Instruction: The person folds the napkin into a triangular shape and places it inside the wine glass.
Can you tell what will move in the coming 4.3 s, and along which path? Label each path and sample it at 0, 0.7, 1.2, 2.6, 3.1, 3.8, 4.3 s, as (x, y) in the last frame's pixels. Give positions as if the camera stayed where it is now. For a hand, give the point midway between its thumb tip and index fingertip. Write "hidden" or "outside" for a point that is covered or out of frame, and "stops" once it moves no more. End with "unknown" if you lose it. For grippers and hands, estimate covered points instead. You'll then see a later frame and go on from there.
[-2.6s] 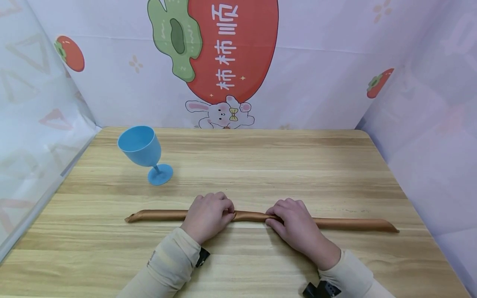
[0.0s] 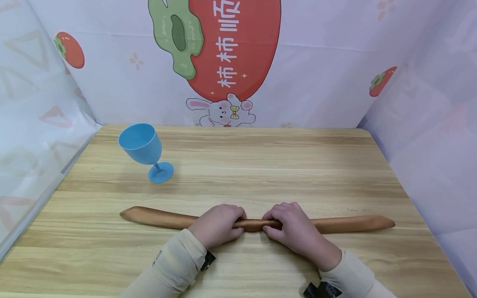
brown satin napkin: (254, 224) (256, 221) (261, 213) (272, 206) (269, 193) (259, 182) (253, 183)
left hand: (243, 229) (246, 231) (255, 224) (269, 219) (268, 207) (263, 191) (265, 171)
right hand: (263, 228) (269, 218) (274, 205) (282, 191) (281, 178) (261, 183) (244, 189)

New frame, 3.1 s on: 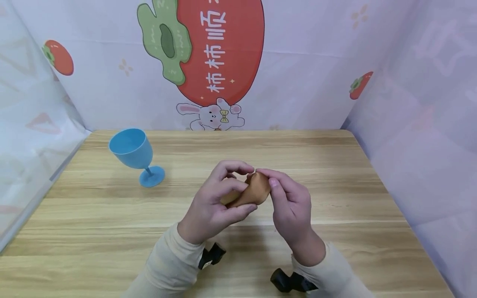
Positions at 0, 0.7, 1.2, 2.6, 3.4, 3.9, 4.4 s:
brown satin napkin: (253, 190) (243, 180) (238, 181) (223, 188) (231, 190) (233, 191) (236, 193)
left hand: (253, 203) (248, 189) (248, 170) (249, 186) (255, 183) (254, 185) (251, 184)
right hand: (265, 176) (245, 181) (231, 188) (228, 190) (238, 195) stops

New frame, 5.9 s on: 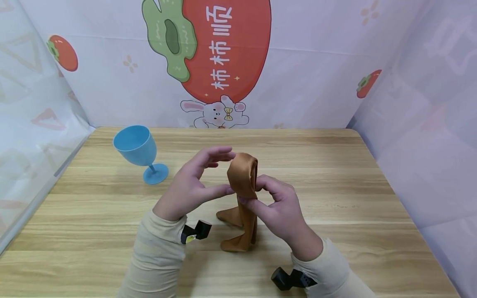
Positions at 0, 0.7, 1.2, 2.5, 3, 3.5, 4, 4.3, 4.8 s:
left hand: (233, 170) (211, 155) (198, 150) (166, 138) (145, 133) (128, 131) (120, 133) (122, 135) (122, 137)

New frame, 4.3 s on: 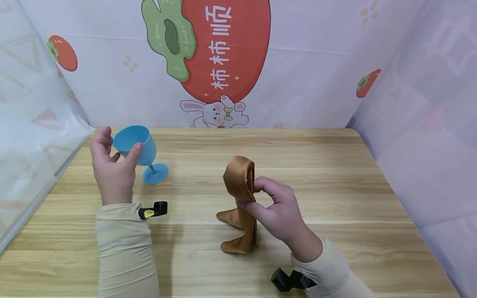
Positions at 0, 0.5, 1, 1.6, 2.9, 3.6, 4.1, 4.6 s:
blue plastic wine glass: (140, 154) (140, 154) (140, 154) (140, 154) (165, 157) (176, 159) (184, 159) (184, 160)
left hand: (121, 134) (122, 137) (125, 140) (127, 141) (152, 143) (167, 146) (175, 149) (175, 148)

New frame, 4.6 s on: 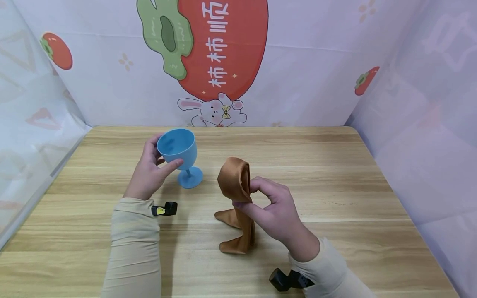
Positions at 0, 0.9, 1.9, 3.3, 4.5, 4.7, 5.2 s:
blue plastic wine glass: (181, 158) (186, 160) (191, 161) (194, 163) (198, 163) (199, 163) (201, 166)
left hand: (172, 147) (177, 148) (183, 150) (187, 149) (191, 152) (192, 152) (195, 153)

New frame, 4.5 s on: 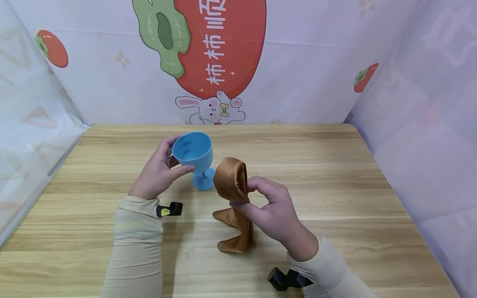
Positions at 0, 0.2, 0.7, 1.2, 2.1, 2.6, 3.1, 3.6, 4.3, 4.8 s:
blue plastic wine glass: (196, 161) (197, 162) (199, 165) (203, 164) (206, 165) (209, 169) (209, 167) (214, 168) (223, 166) (238, 163)
left hand: (189, 151) (189, 151) (193, 152) (197, 154) (200, 156) (203, 158) (204, 158) (209, 159) (218, 158) (230, 157)

